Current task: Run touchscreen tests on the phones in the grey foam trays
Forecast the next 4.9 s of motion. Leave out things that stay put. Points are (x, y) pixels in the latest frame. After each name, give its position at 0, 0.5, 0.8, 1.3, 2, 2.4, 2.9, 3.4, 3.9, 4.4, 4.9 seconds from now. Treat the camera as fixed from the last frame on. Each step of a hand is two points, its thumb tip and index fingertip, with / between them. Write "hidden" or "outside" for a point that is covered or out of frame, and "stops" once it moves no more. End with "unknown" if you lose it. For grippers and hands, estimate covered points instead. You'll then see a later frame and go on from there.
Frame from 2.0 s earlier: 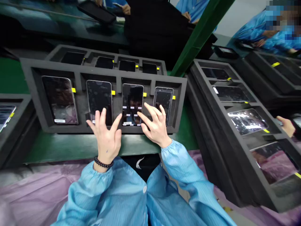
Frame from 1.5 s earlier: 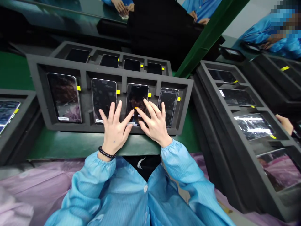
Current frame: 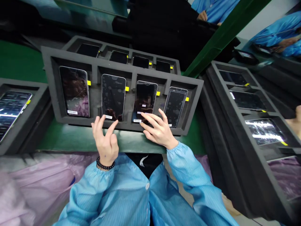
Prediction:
left hand: (112, 134)/(117, 121) (113, 134)/(117, 121) (113, 133)/(117, 121) (113, 133)/(117, 120) (129, 111)/(128, 97) (129, 112)/(128, 98) (129, 112)/(128, 98) (128, 111)/(128, 98) (129, 111)/(128, 99) stops
right hand: (144, 129)/(140, 125) (149, 122)/(146, 116) (144, 119)/(141, 107) (161, 123)/(155, 112) (189, 112)/(198, 100) (169, 102)/(168, 94) (187, 104)/(183, 95) (172, 100)/(168, 93) (164, 133)/(160, 131) (166, 116)/(164, 106) (165, 129)/(162, 125)

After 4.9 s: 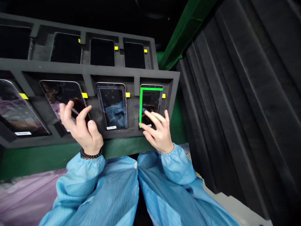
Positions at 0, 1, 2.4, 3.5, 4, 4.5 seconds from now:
right hand: (143, 130)/(140, 125) (153, 122)/(164, 98) (150, 121)/(161, 96) (161, 108)/(159, 95) (163, 131)/(155, 128) (161, 131)/(155, 125)

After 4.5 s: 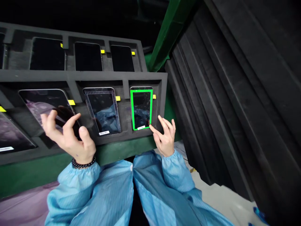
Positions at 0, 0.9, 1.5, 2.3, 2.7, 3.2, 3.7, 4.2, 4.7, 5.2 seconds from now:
left hand: (86, 129)/(79, 114) (82, 128)/(79, 113) (79, 130)/(78, 115) (81, 129)/(80, 115) (80, 130)/(79, 115) (79, 130)/(80, 115) stops
right hand: (155, 130)/(148, 125) (112, 111)/(108, 99) (89, 107)/(85, 93) (117, 109)/(113, 99) (120, 133)/(118, 131) (100, 111)/(93, 101) (97, 127)/(92, 118) (97, 141)/(98, 135) (99, 143)/(98, 134) (97, 144)/(99, 136)

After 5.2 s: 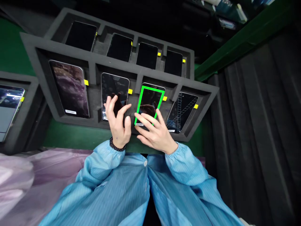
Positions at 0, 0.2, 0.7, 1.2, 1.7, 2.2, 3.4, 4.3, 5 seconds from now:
right hand: (136, 135)/(136, 128) (137, 133)/(137, 128) (157, 132)/(154, 130) (137, 135)/(136, 129) (139, 135)/(137, 129) (136, 136)/(135, 129) (134, 137)/(134, 128) (135, 136)/(135, 127) (136, 135)/(136, 128)

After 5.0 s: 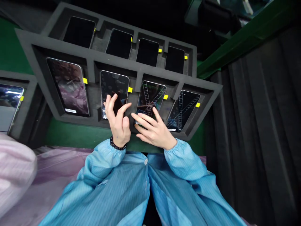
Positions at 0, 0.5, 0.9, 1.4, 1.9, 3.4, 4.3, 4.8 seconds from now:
right hand: (137, 134)/(137, 126) (167, 113)/(164, 100) (164, 103)/(162, 89) (156, 113)/(153, 104) (139, 133)/(137, 125) (148, 108)/(146, 98) (145, 99)/(143, 86) (145, 98)/(143, 82)

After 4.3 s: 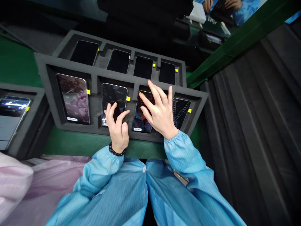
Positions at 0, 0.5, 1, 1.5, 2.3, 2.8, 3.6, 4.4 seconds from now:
right hand: (141, 106)/(140, 95) (141, 105)/(139, 92) (142, 109)/(140, 99) (144, 118)/(142, 108) (150, 136)/(147, 127) (152, 141)/(148, 133) (159, 109)/(158, 97) (153, 117)/(152, 106)

